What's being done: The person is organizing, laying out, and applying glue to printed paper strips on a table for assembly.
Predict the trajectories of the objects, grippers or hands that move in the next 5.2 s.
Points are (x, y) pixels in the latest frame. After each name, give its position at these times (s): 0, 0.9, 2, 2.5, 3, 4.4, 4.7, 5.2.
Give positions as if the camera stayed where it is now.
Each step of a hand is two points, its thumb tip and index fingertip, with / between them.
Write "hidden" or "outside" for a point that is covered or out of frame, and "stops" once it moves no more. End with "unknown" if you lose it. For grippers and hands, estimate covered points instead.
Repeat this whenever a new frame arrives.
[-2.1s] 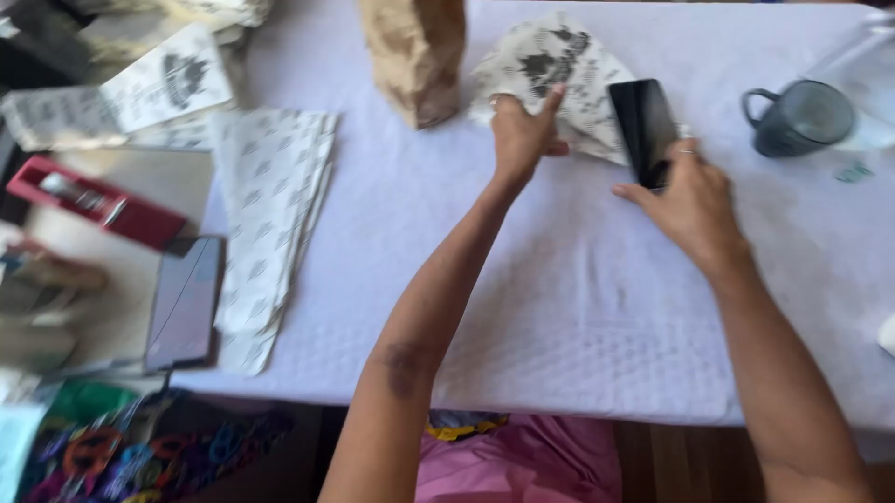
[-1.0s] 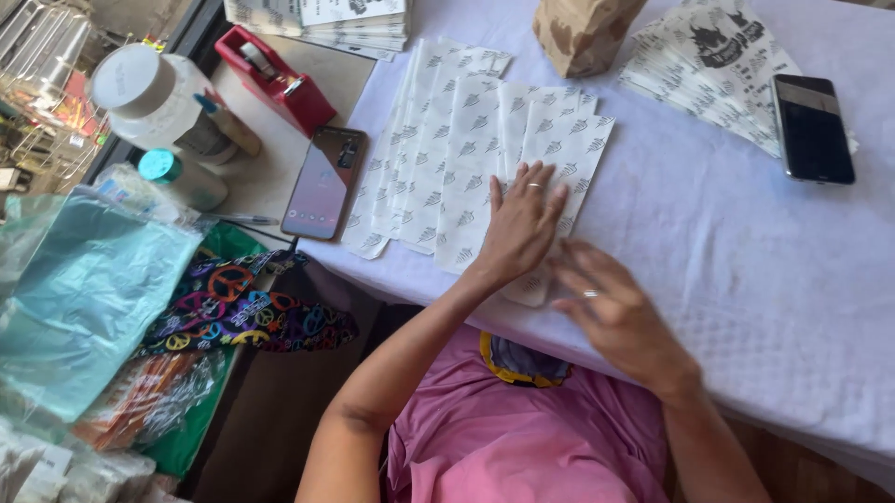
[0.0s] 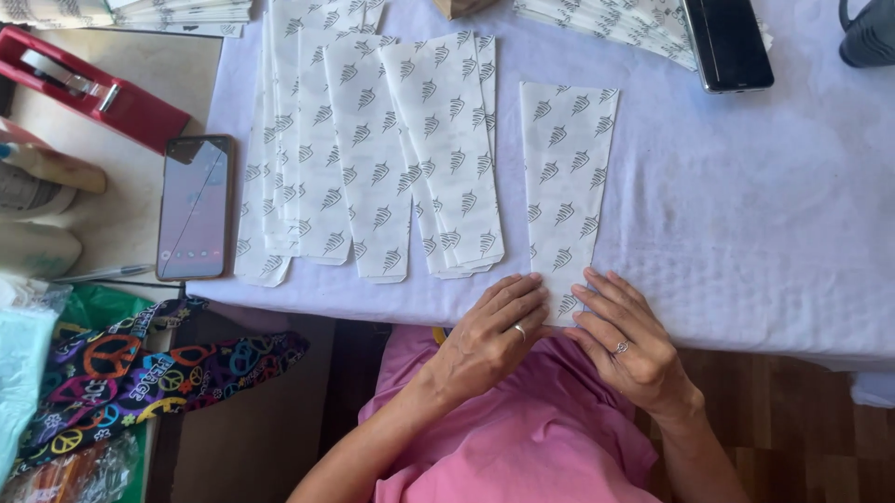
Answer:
white leaf-print paper strip: (566, 198) (566, 199) (828, 214) stops
white leaf-print paper strip: (447, 147) (447, 147) (607, 190) (605, 185) (608, 191) (763, 208) stops
white leaf-print paper strip: hidden hidden (465, 146) (465, 146) (465, 146) (613, 197) (632, 193) (627, 192)
left hand: (547, 322)/(549, 310) (536, 306)/(553, 298) (585, 325)/(584, 315) (588, 313)/(582, 310) (577, 305)/(593, 289) (603, 288)/(612, 263) (597, 329)/(595, 311) (602, 314)/(598, 311)
right hand: (562, 327)/(568, 316) (598, 307)/(575, 296) (595, 325)/(603, 312) (601, 312)/(610, 315) (653, 304)/(653, 295) (642, 324)/(649, 308) (604, 326)/(611, 310) (613, 315)/(619, 316)

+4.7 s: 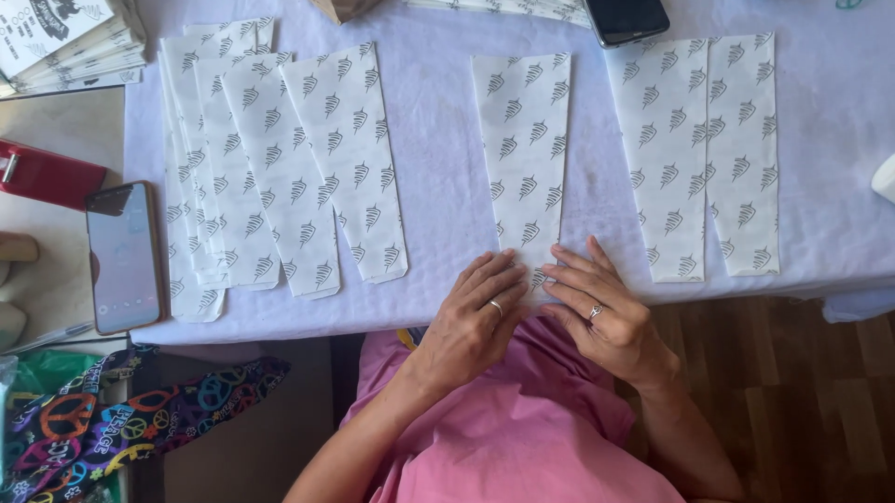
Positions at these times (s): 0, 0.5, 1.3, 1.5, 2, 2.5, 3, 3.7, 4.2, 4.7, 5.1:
white leaf-print paper strip: (666, 158) (666, 158) (666, 153) (689, 152) (688, 159) stops
white leaf-print paper strip: (526, 168) (521, 167) (571, 167) (620, 159) stops
white leaf-print paper strip: (352, 156) (352, 156) (352, 156) (352, 156) (352, 156) (493, 174) (495, 173) (490, 173) (490, 174) (489, 174) (480, 178)
left hand: (531, 306)/(527, 288) (531, 290)/(528, 288) (560, 289)/(578, 263) (602, 275)/(620, 258) (516, 261)/(546, 234) (503, 271)/(514, 236) (507, 305)/(505, 297) (497, 299)/(496, 301) (496, 294)/(492, 298) (503, 294)/(490, 298) (484, 293)/(491, 284)
right hand: (535, 302)/(538, 286) (540, 290)/(547, 290) (663, 272)/(666, 250) (662, 273)/(668, 249) (681, 272)/(683, 257) (575, 283)/(570, 271) (511, 303)/(517, 300) (514, 297)/(521, 298) (513, 294)/(522, 297) (514, 292)/(523, 297) (518, 293)/(525, 287)

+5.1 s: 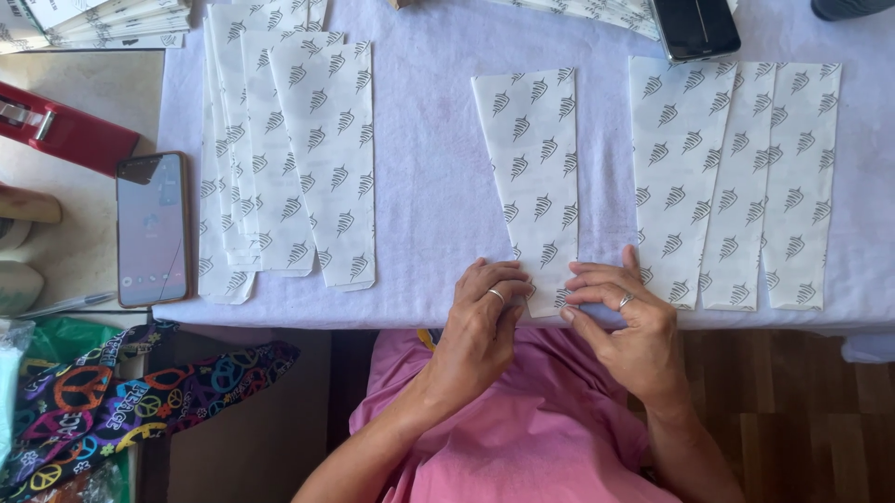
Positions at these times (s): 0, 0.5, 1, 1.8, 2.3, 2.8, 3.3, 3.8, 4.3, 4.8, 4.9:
white leaf-print paper strip: (534, 187) (538, 183) (600, 183) (607, 187) stops
white leaf-print paper strip: (330, 165) (330, 165) (330, 165) (392, 164) (552, 179) (545, 183) (543, 182) (551, 183) stops
white leaf-print paper strip: hidden hidden hidden (288, 152) (288, 152) (288, 152) (288, 152) (288, 152) (484, 168) (483, 188) (481, 186)
left hand: (522, 304)/(531, 296) (539, 303)/(546, 282) (588, 291)/(603, 271) (393, 280)/(413, 231) (557, 266)/(554, 246) (538, 316)/(538, 304) (541, 303)/(537, 294) (403, 263)/(422, 227) (470, 282)/(491, 241) (484, 315)/(483, 297) (486, 322)/(483, 298)
right hand: (558, 307)/(566, 303) (582, 307)/(570, 299) (645, 299)/(657, 276) (603, 300)/(603, 280) (600, 300)/(602, 275) (551, 319)/(554, 311) (549, 305)/(559, 304) (557, 307)/(548, 300) (567, 306)/(543, 294) (513, 316)/(508, 299) (489, 320)/(489, 298)

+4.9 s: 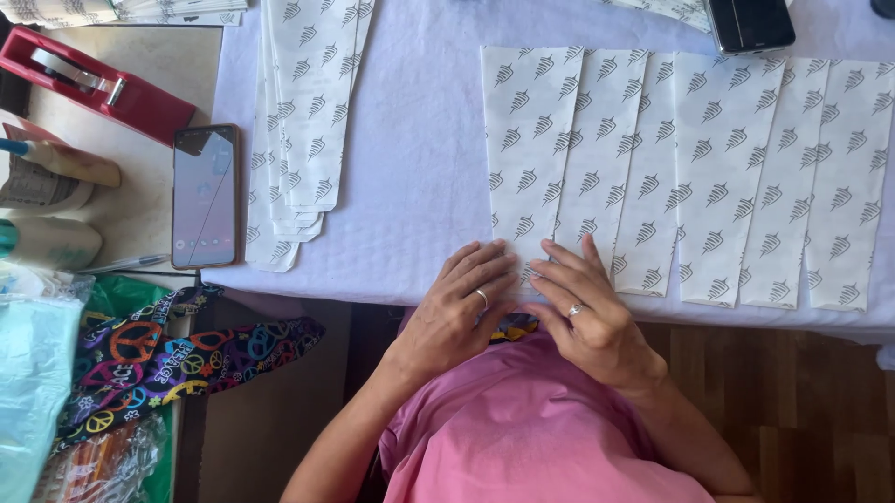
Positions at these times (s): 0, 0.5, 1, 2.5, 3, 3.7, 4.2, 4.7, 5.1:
white leaf-print paper strip: (315, 98) (315, 98) (315, 98) (459, 158) (452, 162) (452, 161) (459, 154) stops
white leaf-print paper strip: hidden hidden hidden (313, 109) (313, 109) (313, 109) (311, 101) (383, 146) (387, 160)
left hand: (520, 302)/(519, 278) (513, 294)/(513, 286) (517, 291)/(514, 275) (467, 290)/(466, 259) (457, 292)/(458, 279) (467, 280)/(456, 265) (353, 201)/(331, 169) (437, 268)/(432, 238) (429, 274)/(431, 254)
right hand: (523, 299)/(526, 277) (524, 293)/(529, 290) (528, 289)/(535, 288) (509, 287)/(499, 273) (468, 294)/(472, 285) (470, 279)/(477, 277) (475, 280)/(466, 271) (479, 274)/(465, 261) (477, 275)/(463, 262)

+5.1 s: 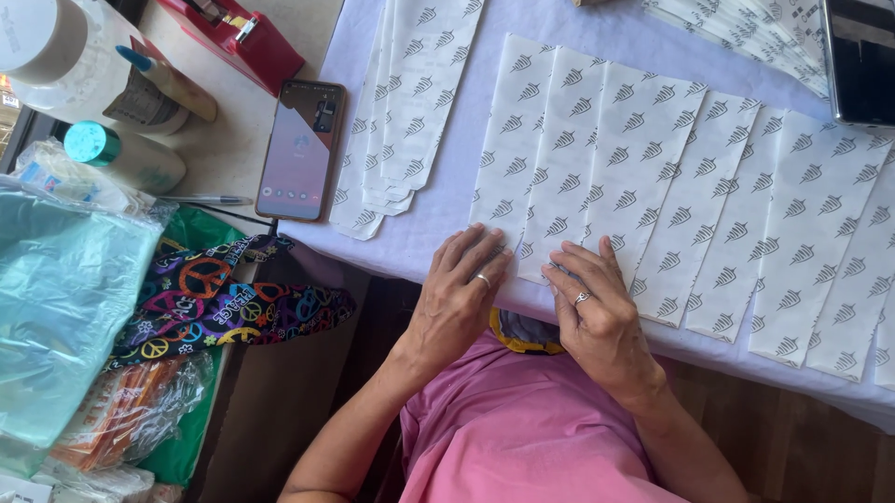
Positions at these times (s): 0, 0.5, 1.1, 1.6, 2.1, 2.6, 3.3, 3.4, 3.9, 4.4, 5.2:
white leaf-print paper strip: (427, 84) (427, 84) (427, 84) (427, 84) (415, 59) (452, 89) (473, 125) (471, 125) (465, 127) (468, 130) (471, 135)
left hand: (507, 272)/(514, 252) (483, 271)/(490, 259) (487, 259)/(486, 257) (471, 249)/(487, 246) (394, 170)/(389, 150) (426, 179)/(427, 180) (432, 249)/(441, 234) (430, 250)/(436, 236) (425, 242)/(430, 238) (429, 233)/(432, 232) (431, 244)/(429, 207)
right hand: (554, 283)/(543, 267) (500, 280)/(501, 270) (499, 264)/(505, 265) (497, 261)/(504, 261) (501, 263)/(503, 258) (502, 264)/(495, 251) (469, 259)/(464, 241) (446, 255)/(450, 240) (447, 251)/(452, 249) (448, 243)/(448, 232) (452, 251)/(451, 238)

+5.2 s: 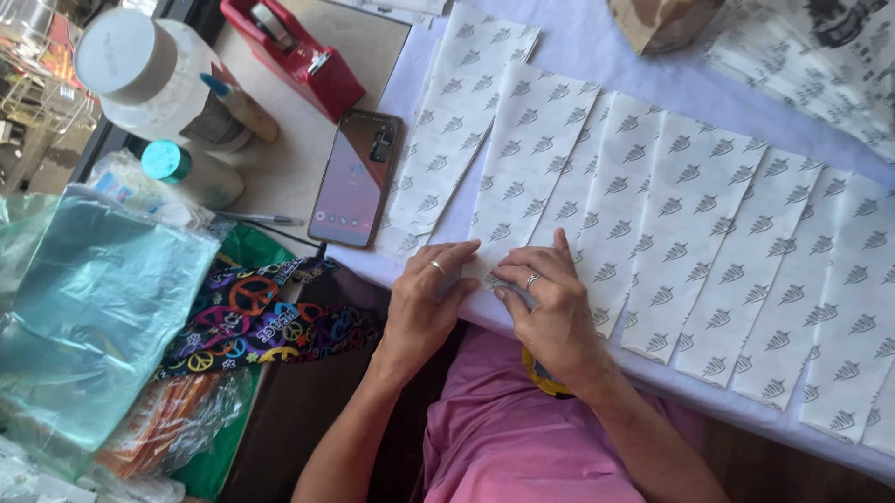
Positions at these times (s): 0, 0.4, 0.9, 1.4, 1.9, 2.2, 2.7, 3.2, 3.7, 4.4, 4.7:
left hand: (477, 279)/(478, 243) (459, 267)/(482, 249) (487, 281)/(502, 278) (566, 291)/(584, 296) (593, 311)/(620, 316) (583, 309)/(605, 311) (566, 306)/(577, 310) outside outside outside (894, 463)/outside
right hand: (495, 286)/(496, 274) (495, 284)/(495, 270) (799, 297)/(814, 298) outside outside outside outside outside outside outside outside

